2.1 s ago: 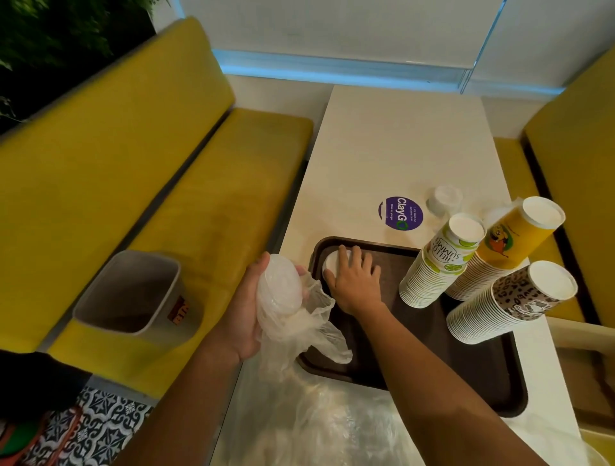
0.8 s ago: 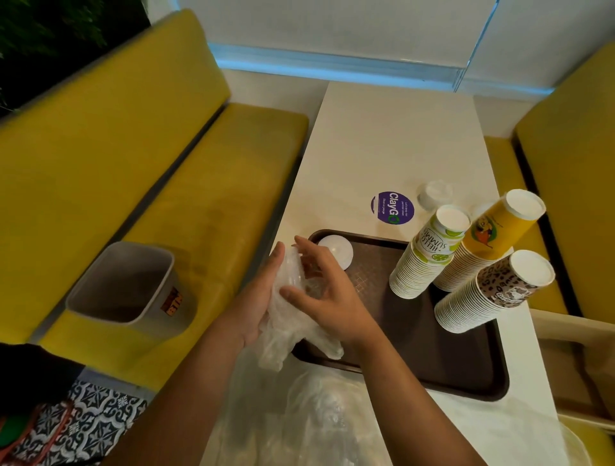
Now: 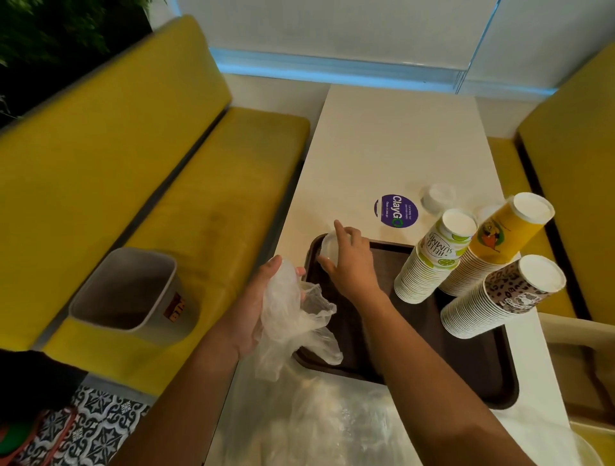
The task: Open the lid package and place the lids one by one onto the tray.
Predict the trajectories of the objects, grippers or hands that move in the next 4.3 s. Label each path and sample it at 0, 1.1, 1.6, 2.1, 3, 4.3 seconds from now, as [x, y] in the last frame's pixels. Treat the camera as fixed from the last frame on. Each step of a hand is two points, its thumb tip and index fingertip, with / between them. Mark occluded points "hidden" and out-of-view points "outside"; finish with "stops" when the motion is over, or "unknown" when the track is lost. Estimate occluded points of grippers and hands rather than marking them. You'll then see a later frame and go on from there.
clear plastic lid bag: [293, 322] [292, 315] [288, 327] [297, 325] [293, 318] [400, 400]
white plastic cup lid: [282, 291] [279, 281] [296, 282] [338, 247] [331, 251] [336, 256]
left hand: [280, 258]/[304, 267] [275, 246]/[299, 262] [289, 251]/[309, 265] [309, 265]/[314, 272] [293, 264]/[304, 270] [352, 369]/[352, 360]
right hand: [319, 254]/[339, 220] [330, 248]/[331, 227] [293, 306]/[297, 246] [320, 251]/[348, 224] [321, 260]/[330, 237] [463, 366]/[443, 369]

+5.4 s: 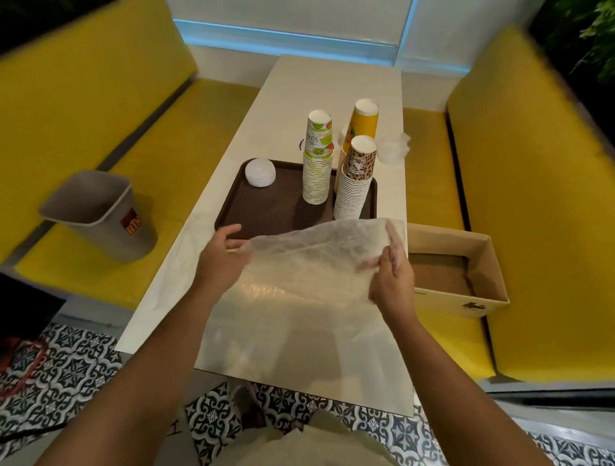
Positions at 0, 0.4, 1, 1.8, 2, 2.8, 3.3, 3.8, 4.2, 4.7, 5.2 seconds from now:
clear plastic lid bag: [315, 259] [328, 292] [307, 305] [300, 304] [306, 303] [312, 303] [317, 308] stops
left hand: [251, 245]/[238, 222] [304, 279]/[294, 259] [303, 304]/[291, 270] [288, 297]/[275, 264] [287, 297]/[275, 265] [281, 288]/[272, 260] [268, 261]/[266, 249] [294, 218]/[293, 223] [335, 170]/[334, 167] [367, 126]/[363, 112] [372, 110]/[370, 99]
right hand: [388, 245]/[391, 222] [365, 277]/[366, 263] [296, 274]/[295, 248] [312, 295]/[324, 267] [328, 295]/[340, 268] [351, 299]/[360, 278] [349, 286]/[351, 279] [384, 236]/[389, 222] [407, 202]/[410, 191] [401, 172]/[401, 162] [392, 161]/[396, 136]

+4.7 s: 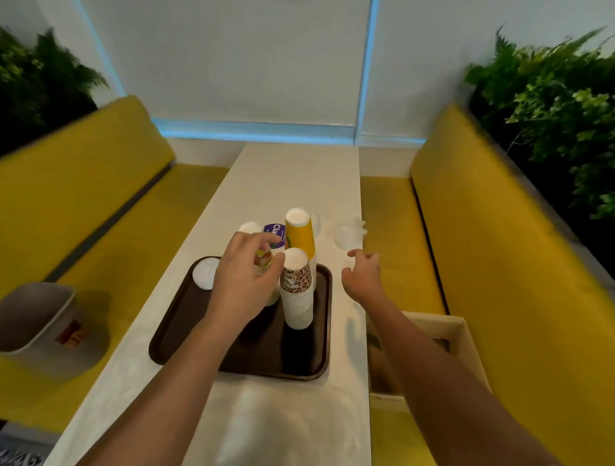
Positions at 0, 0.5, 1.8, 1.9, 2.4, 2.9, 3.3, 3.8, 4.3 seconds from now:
clear plastic lid bag: [350, 234] [348, 233] [349, 251] [348, 256] [287, 319] [259, 321] [244, 318] [233, 329] [270, 324]
stack of white plastic lids: [348, 236] [345, 236] [341, 256] [339, 262] [273, 330] [237, 340] [216, 326] [228, 310] [270, 306]
left hand: [282, 253]/[278, 237] [297, 225]/[296, 213] [314, 251]/[304, 233] [322, 261]/[304, 237] [280, 325]/[277, 297] [243, 334]/[238, 305] [220, 319]/[209, 299] [221, 293]/[194, 283] [240, 302]/[239, 293]
right hand: [348, 269]/[348, 257] [346, 249]/[348, 224] [324, 269]/[339, 231] [320, 277]/[337, 232] [315, 313]/[326, 260] [328, 296]/[322, 295] [367, 279]/[365, 274] [287, 297]/[289, 283] [280, 291]/[258, 302]

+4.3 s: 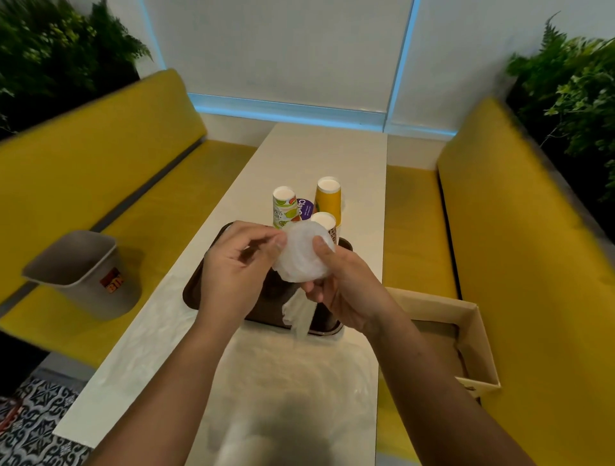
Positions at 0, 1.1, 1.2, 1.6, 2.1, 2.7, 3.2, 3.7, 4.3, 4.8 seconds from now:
clear plastic lid bag: [303, 266] [287, 242] [296, 250] [304, 262] [291, 266] [291, 246] [312, 258] [304, 285] [284, 315] [239, 315]
stack of white plastic lids: [304, 251] [294, 243] [300, 246] [310, 252] [294, 255] [299, 256] [315, 251] [292, 261] [286, 264] [251, 267]
left hand: [281, 240]/[281, 232] [293, 248]/[271, 221] [293, 249]/[272, 224] [292, 256]/[286, 245] [300, 256]/[289, 245] [310, 271]/[268, 229] [287, 270]/[289, 303] [289, 261]/[288, 246] [292, 263]/[284, 242] [255, 281]/[251, 261]
right hand: [316, 236]/[294, 247] [297, 282]/[298, 275] [306, 258]/[322, 250] [315, 248]/[306, 239] [314, 254]/[299, 253] [314, 253]/[303, 240] [327, 246]/[313, 232] [327, 252]/[318, 271] [288, 262]/[287, 234] [240, 264]/[258, 247]

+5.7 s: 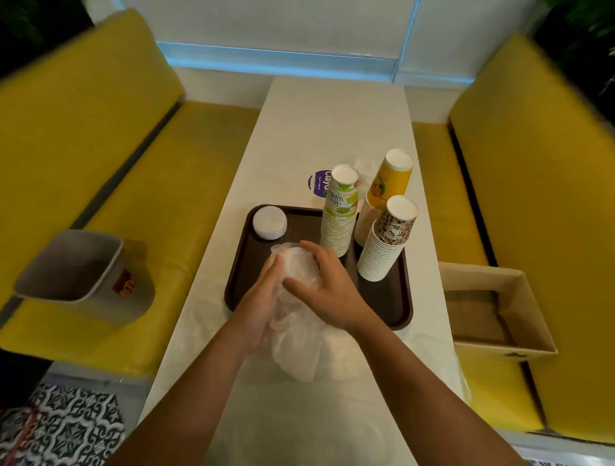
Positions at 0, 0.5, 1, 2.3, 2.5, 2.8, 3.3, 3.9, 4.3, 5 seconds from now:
clear plastic lid bag: [295, 315] [295, 291] [289, 285] [232, 284] [234, 284] [241, 279] [252, 279] [259, 298] [253, 301] [228, 315]
stack of white plastic lids: [297, 269] [289, 264] [285, 260] [210, 271] [213, 269] [231, 267] [264, 250] [275, 245] [268, 252] [276, 259]
left hand: [280, 256]/[295, 258] [274, 247]/[286, 235] [268, 242]/[286, 250] [196, 249]/[216, 244] [191, 242]/[221, 243] [210, 235]/[236, 238] [228, 231]/[234, 262] [258, 236]/[260, 237] [257, 242]/[257, 243] [233, 264]/[232, 261]
right hand: [284, 278]/[300, 242] [304, 260]/[296, 238] [303, 250]/[300, 236] [281, 254]/[285, 248] [280, 253]/[286, 238] [281, 236]/[273, 235] [266, 243]/[267, 239] [273, 235]/[279, 234] [257, 265]/[270, 222] [263, 270]/[281, 241]

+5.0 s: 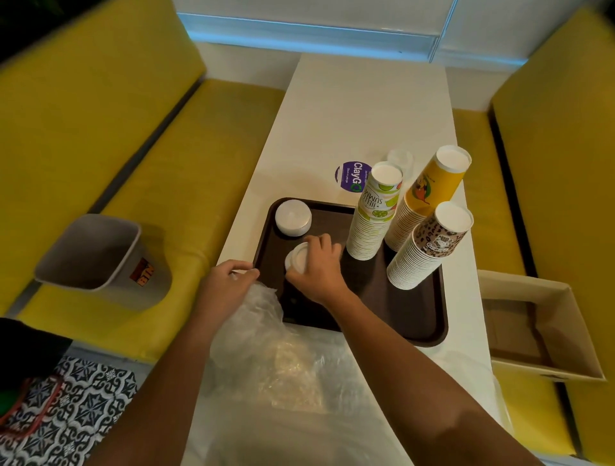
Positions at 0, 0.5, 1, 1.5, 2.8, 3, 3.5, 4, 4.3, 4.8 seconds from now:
clear plastic lid bag: [248, 322] [252, 323] [258, 322] [257, 318] [319, 319] [328, 365] [338, 372] [355, 368] [348, 389] [315, 411]
left hand: [255, 267]/[254, 263] [263, 270]/[262, 267] [267, 271]/[269, 269] [265, 263]/[266, 263] [295, 302]/[288, 280] [319, 379]/[304, 334] [319, 428]/[314, 351] [323, 387]/[311, 328] [316, 395]/[304, 367] [246, 434]/[265, 374]
right hand: [285, 273]/[306, 242] [274, 268]/[286, 244] [275, 263]/[281, 250] [274, 268]/[285, 235] [349, 283]/[343, 279] [353, 322]/[355, 362] [370, 354]/[369, 357] [395, 364]/[392, 378] [391, 373]/[406, 415] [369, 382]/[381, 391]

